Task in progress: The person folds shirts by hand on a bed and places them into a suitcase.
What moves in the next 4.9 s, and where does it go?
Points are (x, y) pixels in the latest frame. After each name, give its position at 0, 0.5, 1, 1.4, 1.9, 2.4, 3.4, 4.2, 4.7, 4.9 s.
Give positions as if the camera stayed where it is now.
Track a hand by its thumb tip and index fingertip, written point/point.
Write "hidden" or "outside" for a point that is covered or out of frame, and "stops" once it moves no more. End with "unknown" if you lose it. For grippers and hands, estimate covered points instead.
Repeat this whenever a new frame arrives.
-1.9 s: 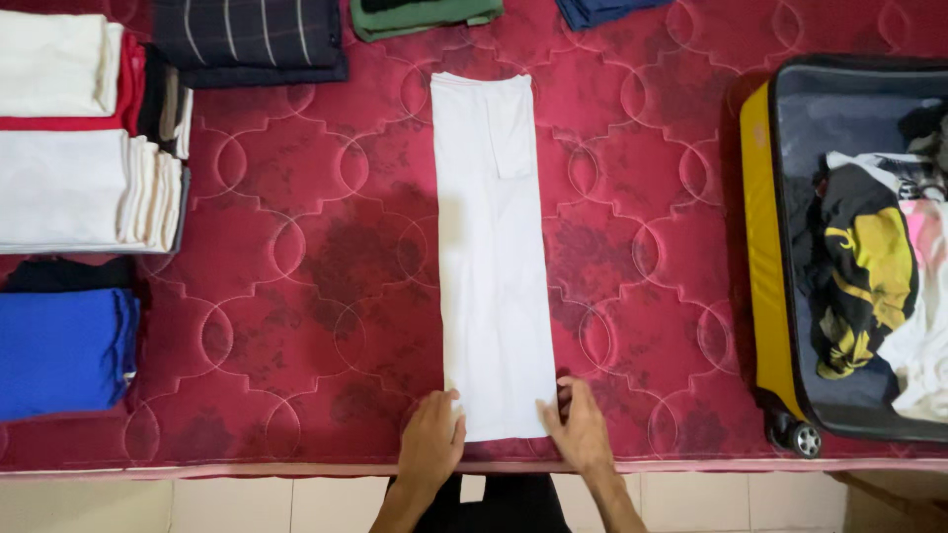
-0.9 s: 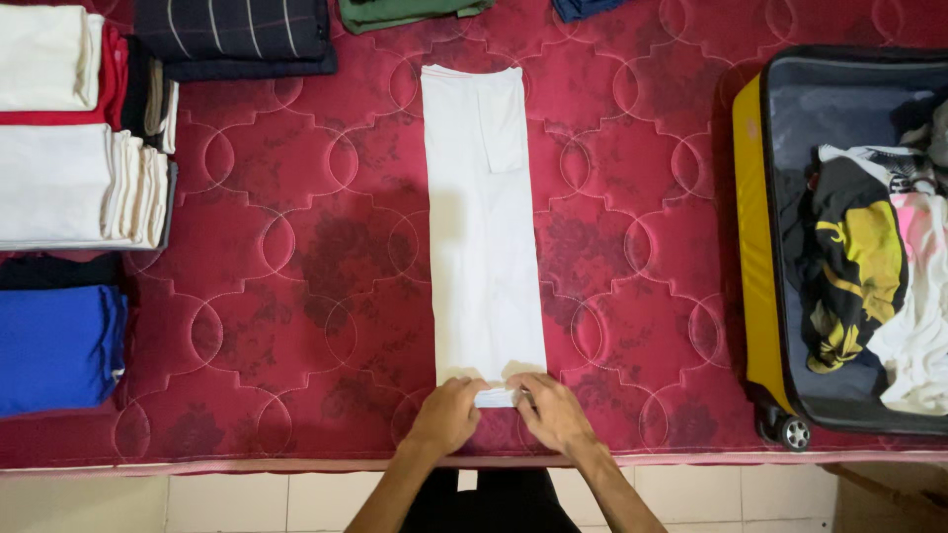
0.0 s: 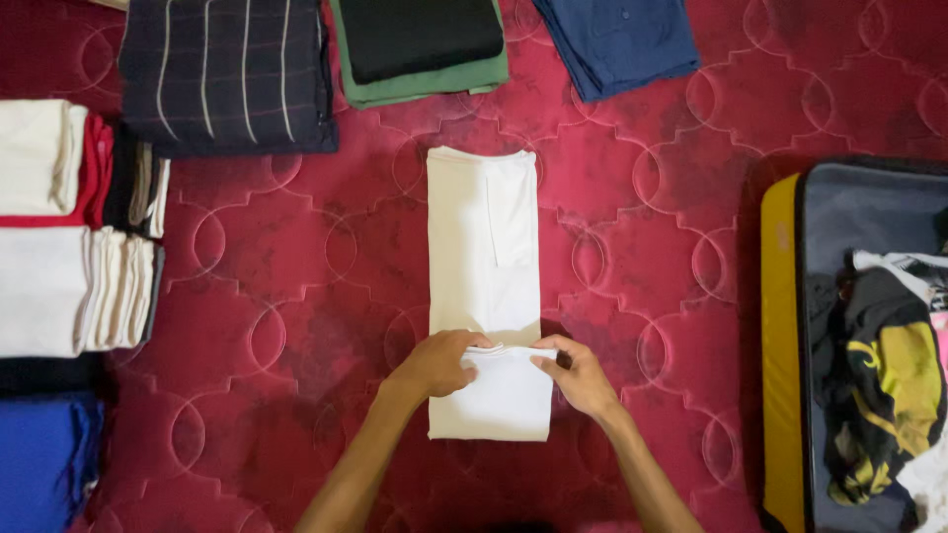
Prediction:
white t-shirt with black print: (486, 296) (481, 258) (479, 231) (476, 215) (477, 238) (485, 294) (477, 405) (490, 347) (486, 321) (485, 321)
left hand: (468, 367)/(486, 344) (464, 240)/(477, 230) (461, 165)/(472, 161) (442, 150)/(429, 119) (436, 313)/(425, 316) (435, 372)/(425, 374) (425, 487)/(444, 467) (430, 338)/(437, 339) (433, 301)/(432, 294) (436, 296)/(429, 290)
right hand: (536, 361)/(532, 351) (532, 244)/(528, 238) (526, 168)/(531, 166) (527, 160)/(539, 151) (523, 299)/(543, 299) (525, 376)/(537, 374) (547, 495)/(515, 454) (551, 342)/(543, 345) (535, 303)/(539, 299) (534, 297)/(540, 294)

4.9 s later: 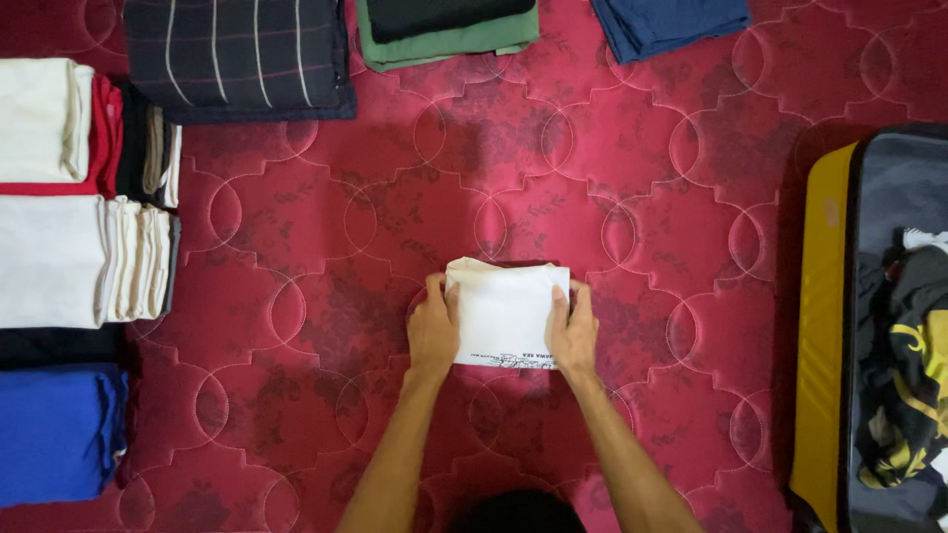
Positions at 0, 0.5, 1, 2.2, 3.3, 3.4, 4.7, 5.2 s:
white t-shirt with black print: (507, 314) (509, 309) (507, 345) (468, 469) (120, 307) (96, 284) (47, 128) (2, 112)
left hand: (455, 286)/(447, 280) (499, 327)/(487, 281) (471, 378)/(427, 340) (408, 504)/(401, 465) outside outside outside (22, 296)/outside
right hand: (559, 288)/(564, 284) (544, 308)/(563, 301) (540, 359)/(536, 351) (508, 500)/(502, 465) (30, 346)/(67, 311) outside/(33, 281) outside/(27, 126) (273, 318)/(290, 317)

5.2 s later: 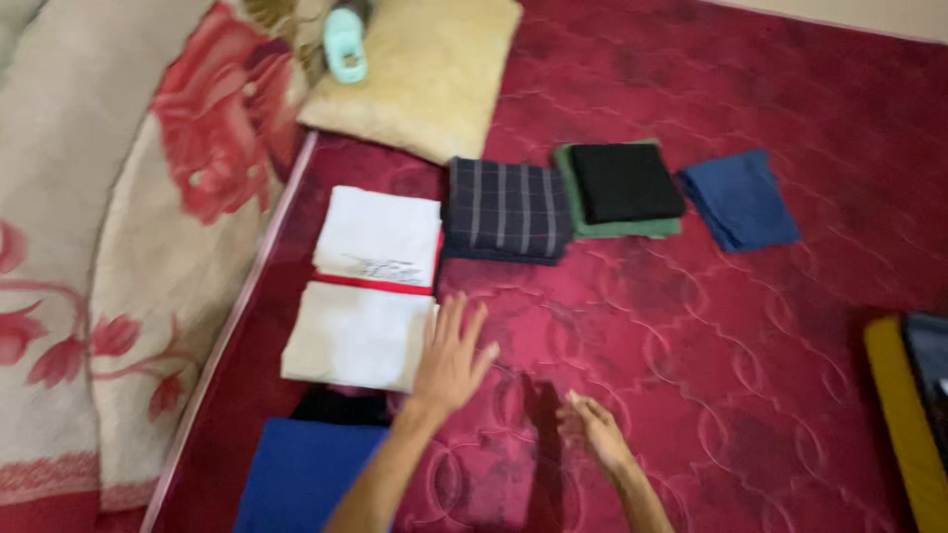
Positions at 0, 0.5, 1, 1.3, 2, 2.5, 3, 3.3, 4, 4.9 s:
left hand: (494, 350)/(477, 307) outside/(630, 520) outside outside outside outside outside outside outside outside/(705, 513)
right hand: (576, 397)/(565, 402) outside outside outside outside outside outside outside outside outside

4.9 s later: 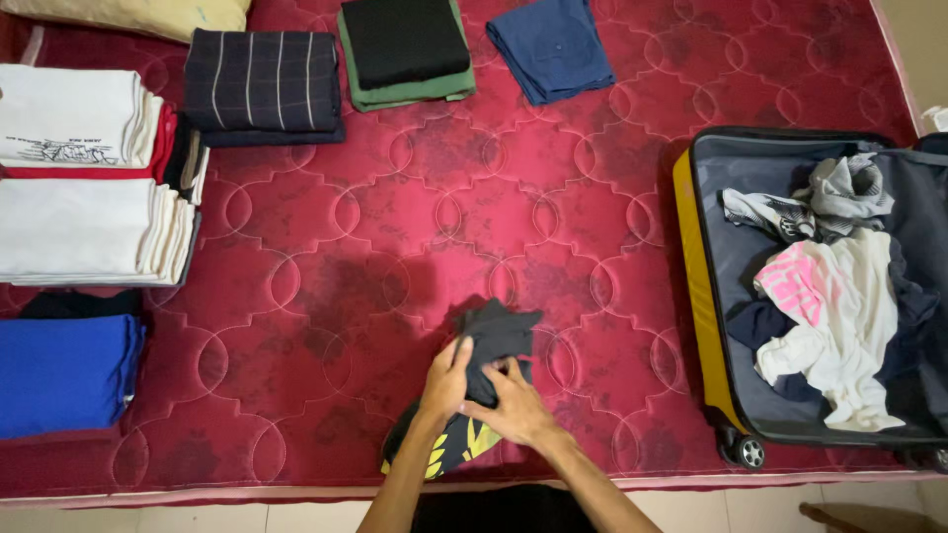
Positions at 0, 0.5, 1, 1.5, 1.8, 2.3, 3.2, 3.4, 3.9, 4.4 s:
black t-shirt with yellow trophy print: (477, 385) (474, 363) (476, 357) (483, 347) (514, 314) (548, 354) (547, 352) (552, 340) (517, 318) (502, 338)
left hand: (473, 343)/(473, 334) (393, 341)/(420, 337) (370, 389)/(360, 380) (397, 339)/(389, 327) (492, 309)/(497, 278) (516, 328)/(547, 293) (527, 290)/(529, 280) (533, 285)/(527, 274) (484, 282)/(464, 286) (405, 320)/(409, 308)
right hand: (468, 413)/(485, 371) (558, 316)/(547, 333) (605, 365)/(614, 359) (531, 316)/(549, 290) (490, 319)/(501, 283) (640, 310)/(613, 301) (607, 322)/(610, 306) (641, 292)/(653, 290) (610, 265)/(634, 275) (612, 296)/(632, 306)

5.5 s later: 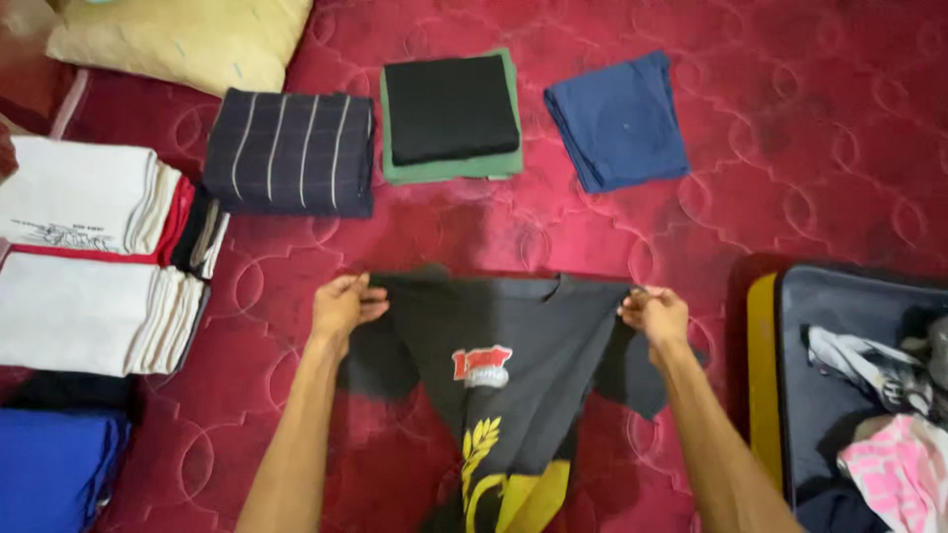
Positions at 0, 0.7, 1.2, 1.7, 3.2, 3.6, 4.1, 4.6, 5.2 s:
black t-shirt with yellow trophy print: (504, 400) (495, 312) (502, 330) (497, 351) (494, 394) (494, 396) (494, 398) (491, 371) (493, 337)
left hand: (363, 267)/(370, 276) (424, 335)/(415, 326) (465, 419)/(474, 418) (384, 435)/(392, 435) outside/(338, 520) outside (356, 466)/(340, 460) (365, 332)/(354, 328) (384, 242)/(353, 231)
right hand: (642, 277)/(638, 280) (587, 314)/(586, 311) (568, 410)/(561, 399) (595, 447)/(588, 436) (628, 523)/(644, 523) outside (628, 468)/(641, 466) (630, 342)/(646, 342) (621, 243)/(650, 236)

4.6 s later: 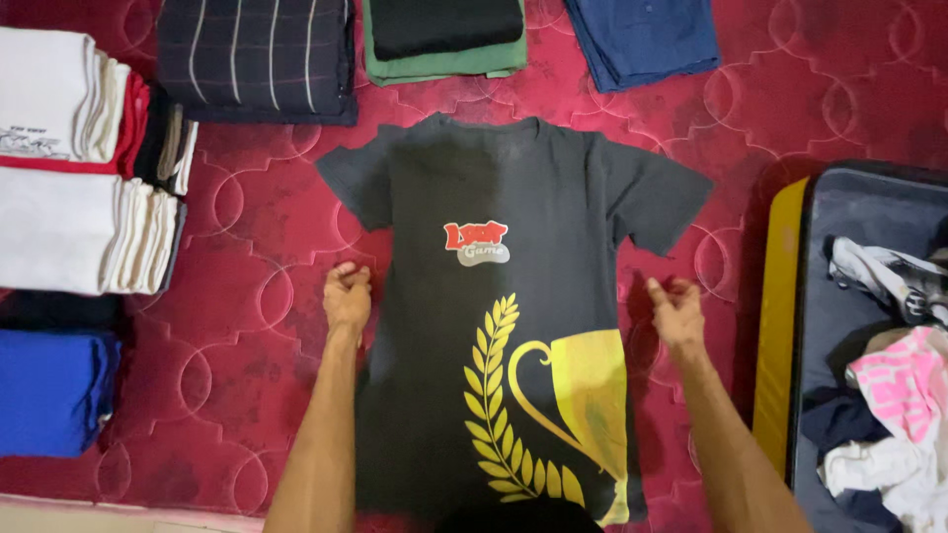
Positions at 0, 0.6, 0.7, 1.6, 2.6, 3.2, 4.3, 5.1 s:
black t-shirt with yellow trophy print: (499, 314) (502, 278) (499, 274) (498, 266) (492, 261) (505, 257) (492, 295) (487, 307)
left hand: (365, 271)/(354, 267) (383, 173)/(348, 159) (380, 170)/(345, 152) (373, 161)/(341, 144) (385, 169)/(358, 144) (444, 145)/(432, 116) (360, 229)/(358, 238) (353, 266)/(351, 276)
right hand: (649, 287)/(667, 286) (648, 176)/(681, 169) (652, 178)/(688, 166) (626, 172)/(660, 148) (611, 185)/(645, 160) (593, 143)/(621, 119) (626, 256)/(632, 264) (627, 289)/(635, 292)

